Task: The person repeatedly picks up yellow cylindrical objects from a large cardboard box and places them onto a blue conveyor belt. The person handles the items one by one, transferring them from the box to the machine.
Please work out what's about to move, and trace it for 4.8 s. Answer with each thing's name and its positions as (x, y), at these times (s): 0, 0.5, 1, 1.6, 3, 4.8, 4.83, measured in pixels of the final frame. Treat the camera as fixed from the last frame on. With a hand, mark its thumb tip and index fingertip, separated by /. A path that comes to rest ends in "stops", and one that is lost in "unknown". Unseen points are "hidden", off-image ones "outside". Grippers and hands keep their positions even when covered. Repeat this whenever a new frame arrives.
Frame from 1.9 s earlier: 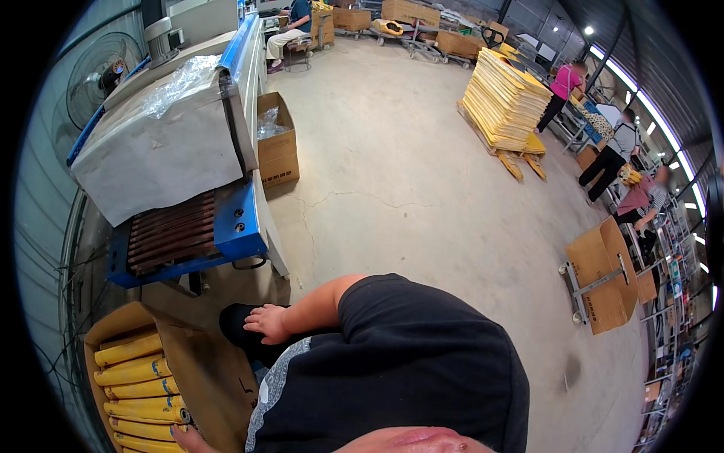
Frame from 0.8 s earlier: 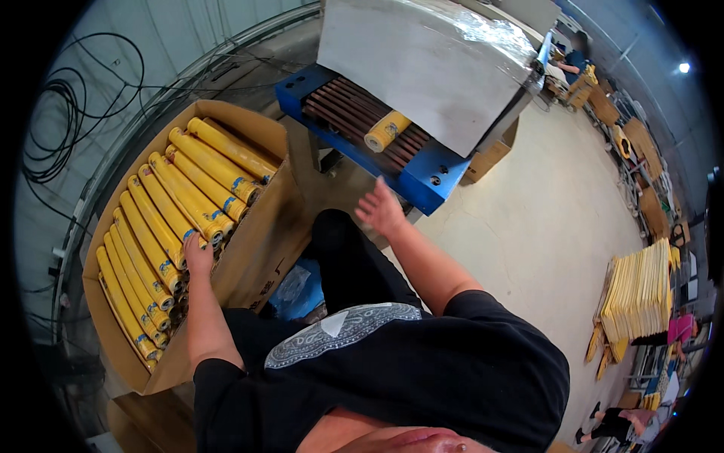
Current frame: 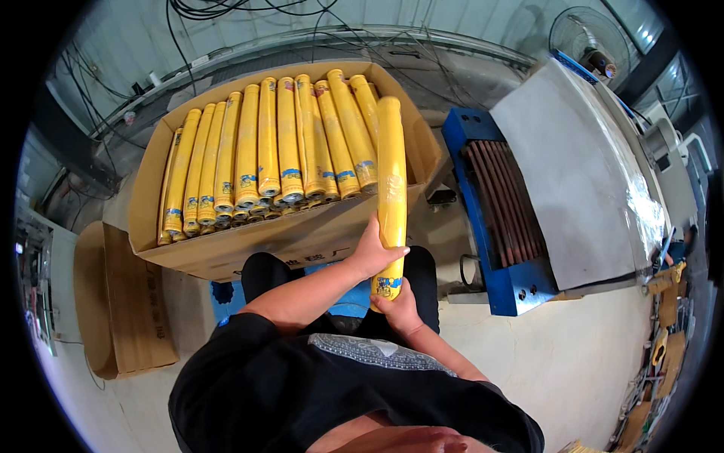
yellow shrink-wrapped roll: (391, 195) (396, 110) (395, 122) (410, 140) (393, 138) (383, 145) (384, 147)
left hand: (408, 249)/(392, 212) (372, 168)/(370, 154) (411, 164)/(411, 161) (400, 159)/(399, 155) (386, 161)/(387, 159) (395, 173)/(398, 166) (396, 173)/(399, 165)
right hand: (370, 296)/(384, 278) (406, 154)/(421, 145) (414, 151)/(416, 154) (412, 161)/(426, 148) (396, 152)/(403, 140) (370, 110)/(375, 104) (371, 113)/(378, 108)

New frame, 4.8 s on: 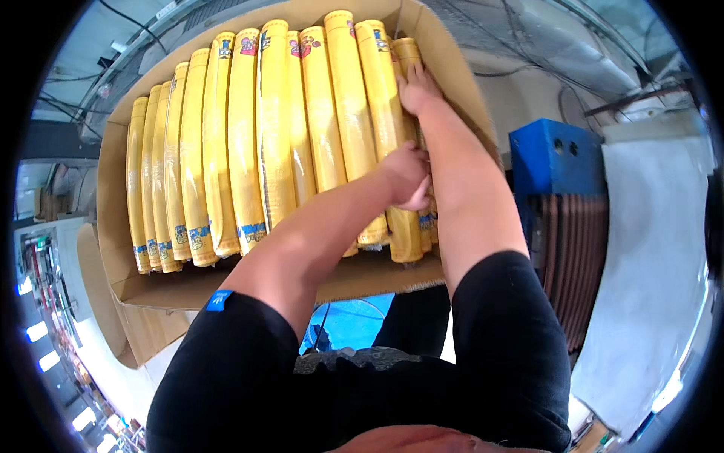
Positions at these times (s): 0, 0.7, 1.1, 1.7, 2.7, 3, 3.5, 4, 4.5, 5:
yellow shrink-wrapped roll: hidden hidden hidden hidden (568, 300) (559, 300) (455, 306) (423, 117) (416, 134) (416, 134)
yellow shrink-wrapped roll: hidden hidden hidden hidden hidden hidden hidden (547, 434) (547, 434) (557, 349)
left hand: (426, 194)/(433, 174) (339, 257)/(334, 228) (338, 266)/(329, 239) (337, 286)/(330, 257) (330, 288)/(326, 262) (333, 288)/(328, 266) (332, 289)/(330, 269) (335, 289)/(331, 267) (334, 290)/(331, 266) (335, 301)/(333, 276)
right hand: (398, 75)/(411, 63) (448, 358)/(448, 340) (487, 367)/(484, 348) (423, 347)/(425, 339) (554, 326)/(525, 292) (559, 293)/(549, 274) (396, 368)/(412, 339) (438, 200)/(449, 179) (484, 283)/(493, 265) (580, 290)/(569, 272)

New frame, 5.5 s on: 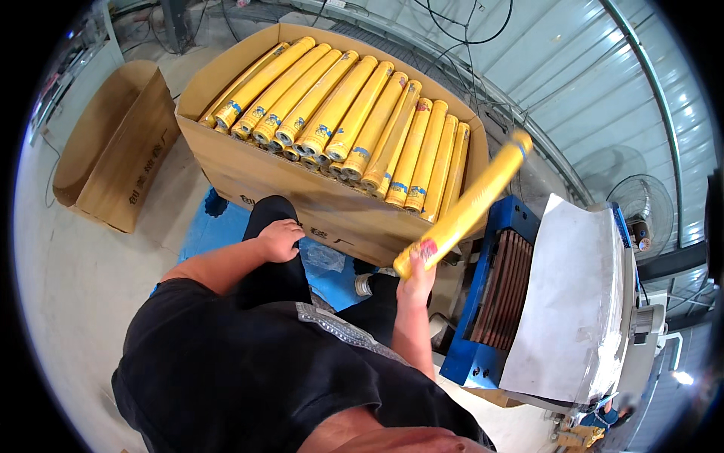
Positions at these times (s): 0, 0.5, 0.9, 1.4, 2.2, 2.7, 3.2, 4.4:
yellow shrink-wrapped roll: (466, 206) (408, 141) stops
right hand: (413, 254)/(424, 242) (382, 194)/(392, 189) (379, 219)/(388, 204) (382, 217)/(390, 202) (387, 216)/(394, 201) (387, 217)/(392, 201) (422, 259)/(424, 252) (435, 285)/(431, 279)

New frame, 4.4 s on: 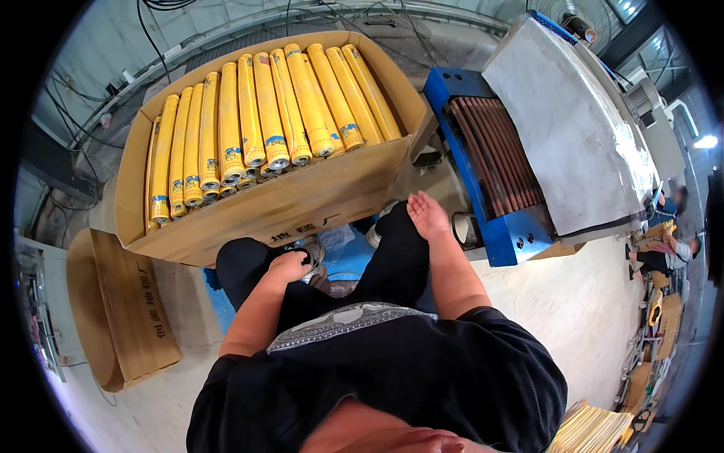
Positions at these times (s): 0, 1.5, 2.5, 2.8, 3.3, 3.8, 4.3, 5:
yellow shrink-wrapped roll: hidden (514, 183) (404, 188) (375, 107) (331, 90) stops
left hand: (309, 268)/(304, 258) (274, 440)/(396, 399) (408, 241)/(388, 206) (386, 154)/(370, 132) (350, 153)/(346, 128) (331, 157)/(323, 149) (326, 164)/(317, 158) (318, 158)/(312, 156)
right hand: (425, 194)/(419, 192) (502, 196)/(481, 184) (366, 287)/(364, 267) (371, 222)/(367, 200) (392, 264)/(385, 253) (391, 254)/(384, 247) (387, 247)/(380, 242) (389, 246)/(381, 240)

